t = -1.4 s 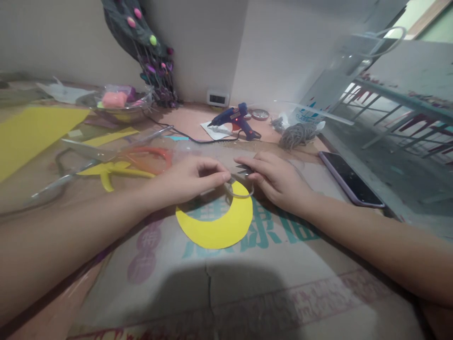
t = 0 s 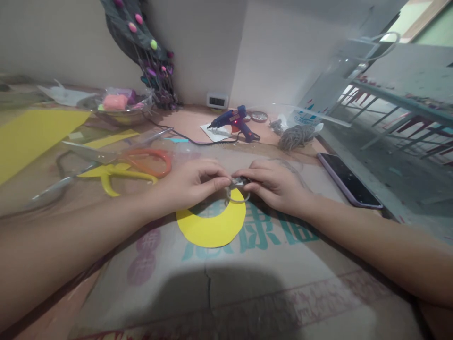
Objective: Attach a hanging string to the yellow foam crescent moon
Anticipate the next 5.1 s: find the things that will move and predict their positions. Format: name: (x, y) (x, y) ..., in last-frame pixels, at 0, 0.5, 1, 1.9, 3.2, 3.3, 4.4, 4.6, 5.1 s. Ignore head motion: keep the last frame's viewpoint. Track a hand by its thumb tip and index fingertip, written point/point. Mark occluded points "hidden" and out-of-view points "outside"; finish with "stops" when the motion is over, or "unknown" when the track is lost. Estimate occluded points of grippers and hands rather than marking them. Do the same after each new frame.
yellow foam crescent moon: (221, 231) (219, 226) (218, 225) (218, 225) (217, 224) (217, 224) (218, 217) (220, 210) (230, 223)
pink thread snips: (242, 180) (242, 181) (241, 185) (241, 180) (241, 179) (241, 179) (243, 162) (253, 160) (253, 160)
gray yarn string: (237, 201) (236, 199) (235, 201) (234, 200) (235, 200) (235, 200) (234, 190) (231, 177) (236, 184)
left hand: (231, 181)/(230, 189) (230, 178)/(229, 187) (230, 179)/(229, 188) (229, 180)/(227, 188) (228, 179)/(228, 187) (228, 180)/(228, 187) (227, 171)/(223, 182) (225, 162)/(221, 172) (231, 169)/(224, 181)
right hand: (243, 187)/(232, 178) (243, 187)/(232, 177) (243, 190)/(231, 182) (242, 187)/(232, 178) (243, 185)/(232, 178) (242, 186)/(232, 179) (246, 167)/(237, 159) (245, 182)/(238, 180) (242, 183)/(243, 189)

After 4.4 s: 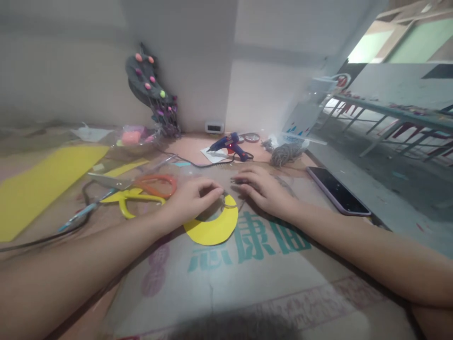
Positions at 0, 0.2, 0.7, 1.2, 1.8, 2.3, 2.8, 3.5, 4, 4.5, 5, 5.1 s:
yellow foam crescent moon: (218, 231) (219, 224) (228, 236) (224, 237) (222, 239) (222, 230) (222, 226) (222, 228) stops
blue hot glue gun: (227, 144) (227, 144) (227, 144) (227, 144) (227, 144) (255, 141) (263, 181) (259, 188) stops
gray yarn string: (231, 206) (227, 195) (231, 201) (231, 201) (232, 202) (228, 196) (226, 192) stops
left hand: (224, 190)/(221, 199) (221, 183)/(219, 191) (226, 188)/(222, 199) (223, 188)/(220, 200) (224, 189)/(221, 201) (218, 182)/(215, 197) stops
right hand: (240, 186)/(232, 179) (238, 199)/(233, 197) (237, 199)/(238, 205) (258, 159)/(252, 150) (231, 154)/(237, 151) (251, 155)/(246, 152) (254, 191)/(254, 192) (252, 197)/(255, 193) (250, 199)/(249, 193) (251, 198)/(250, 191) (251, 196)/(257, 194) (250, 196)/(257, 195)

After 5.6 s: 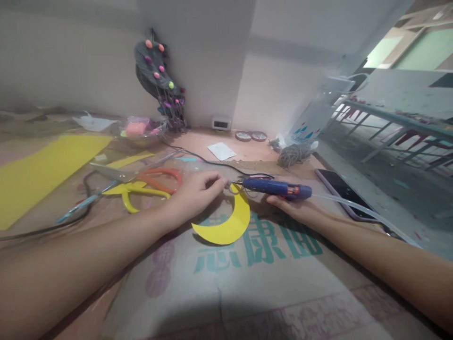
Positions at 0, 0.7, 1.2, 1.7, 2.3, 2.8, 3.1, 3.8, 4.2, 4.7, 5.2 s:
yellow foam crescent moon: (233, 230) (236, 231) (236, 232) (237, 232) (238, 231) (235, 239) (236, 243) (242, 254) (240, 249) (240, 250) (247, 256)
blue hot glue gun: (273, 188) (287, 168) (266, 133) (237, 139) stops
gray yarn string: (232, 192) (237, 192) (237, 195) (238, 194) (239, 194) (239, 195) (239, 190) (241, 194) (238, 194) (239, 195) (237, 201)
left hand: (227, 179)/(223, 194) (230, 181)/(227, 195) (230, 184)/(227, 196) (230, 183)/(225, 196) (230, 183)/(226, 197) (230, 188)/(224, 202) (231, 191)/(226, 203) (235, 198)/(228, 211) (233, 195)/(227, 208) (234, 196)/(228, 209) (234, 200)/(228, 212)
right hand: (263, 196)/(264, 193) (276, 175)/(273, 183) (261, 145)/(262, 146) (238, 146)/(242, 149) (245, 198)/(235, 169) (245, 191)/(246, 194) (246, 185)/(246, 188) (246, 186)/(246, 188) (251, 182)/(240, 174) (242, 196)/(236, 192) (241, 194)/(241, 198)

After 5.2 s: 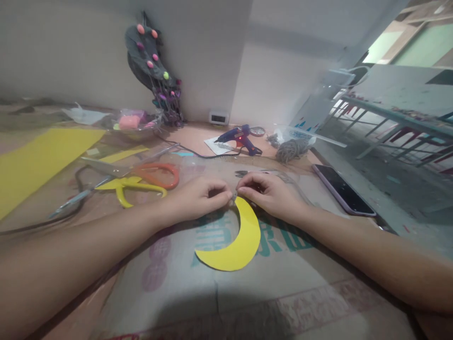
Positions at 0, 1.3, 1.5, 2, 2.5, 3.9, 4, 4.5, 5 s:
yellow foam crescent moon: (244, 249) (241, 180) (246, 178) (254, 162) (258, 159) (262, 184) (262, 184) (250, 171) (249, 167)
blue hot glue gun: (237, 134) (237, 134) (237, 134) (237, 134) (237, 134) (239, 129) (247, 123) (297, 155) (271, 181)
gray yarn string: (234, 195) (225, 182) (233, 184) (231, 187) (228, 185) (228, 194) (228, 194) (223, 188) (223, 187)
left hand: (232, 195)/(226, 207) (223, 170)/(219, 184) (229, 179)/(224, 194) (228, 174)/(223, 186) (224, 170)/(221, 182) (229, 180)/(224, 193) (229, 180)/(223, 192) (222, 171)/(218, 184) (221, 170)/(216, 184)
right hand: (239, 189)/(239, 193) (255, 183)/(255, 184) (251, 188)/(247, 191) (253, 179)/(260, 179) (259, 162)/(262, 175) (242, 141)/(245, 140) (247, 138)/(249, 139) (275, 166)/(273, 169) (259, 195)/(257, 192)

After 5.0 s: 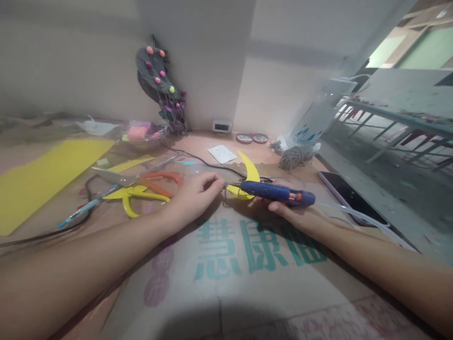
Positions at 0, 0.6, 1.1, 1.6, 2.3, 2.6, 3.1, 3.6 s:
right hand: (263, 205)/(261, 201) (262, 203)/(261, 203) (262, 204)/(256, 194) (261, 205)/(255, 193) (262, 206)/(256, 194) (261, 205)/(255, 194) (262, 202)/(256, 191) (264, 200)/(259, 189)

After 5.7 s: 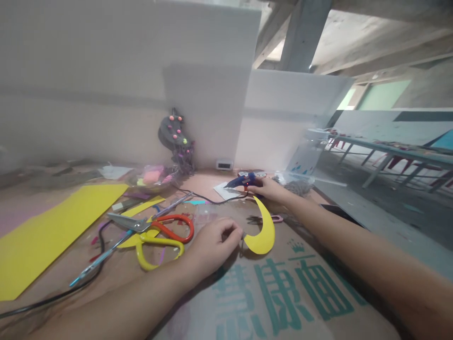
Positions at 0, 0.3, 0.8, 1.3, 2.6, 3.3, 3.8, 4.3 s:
yellow foam crescent moon: (266, 236) (264, 225) (257, 212) (263, 224) (260, 217) (259, 219) stops
pink thread snips: (273, 219) (273, 219) (273, 219) (273, 219) (312, 263) (284, 205) (271, 217) (271, 217)
gray yarn string: (242, 246) (241, 238) (237, 231) (250, 257) (281, 250) (285, 256) (288, 240) (300, 219)
left hand: (242, 230)/(237, 244) (238, 220)/(235, 235) (233, 214)/(229, 227) (239, 222)/(236, 235) (234, 216)/(229, 230) (234, 216)/(231, 231) stops
right hand: (246, 189)/(247, 185) (275, 190)/(269, 185) (259, 265)/(245, 241) (265, 273)/(264, 281) (325, 253)/(317, 250) (288, 204)/(286, 208) (284, 231)/(285, 219) (303, 183)/(307, 188)

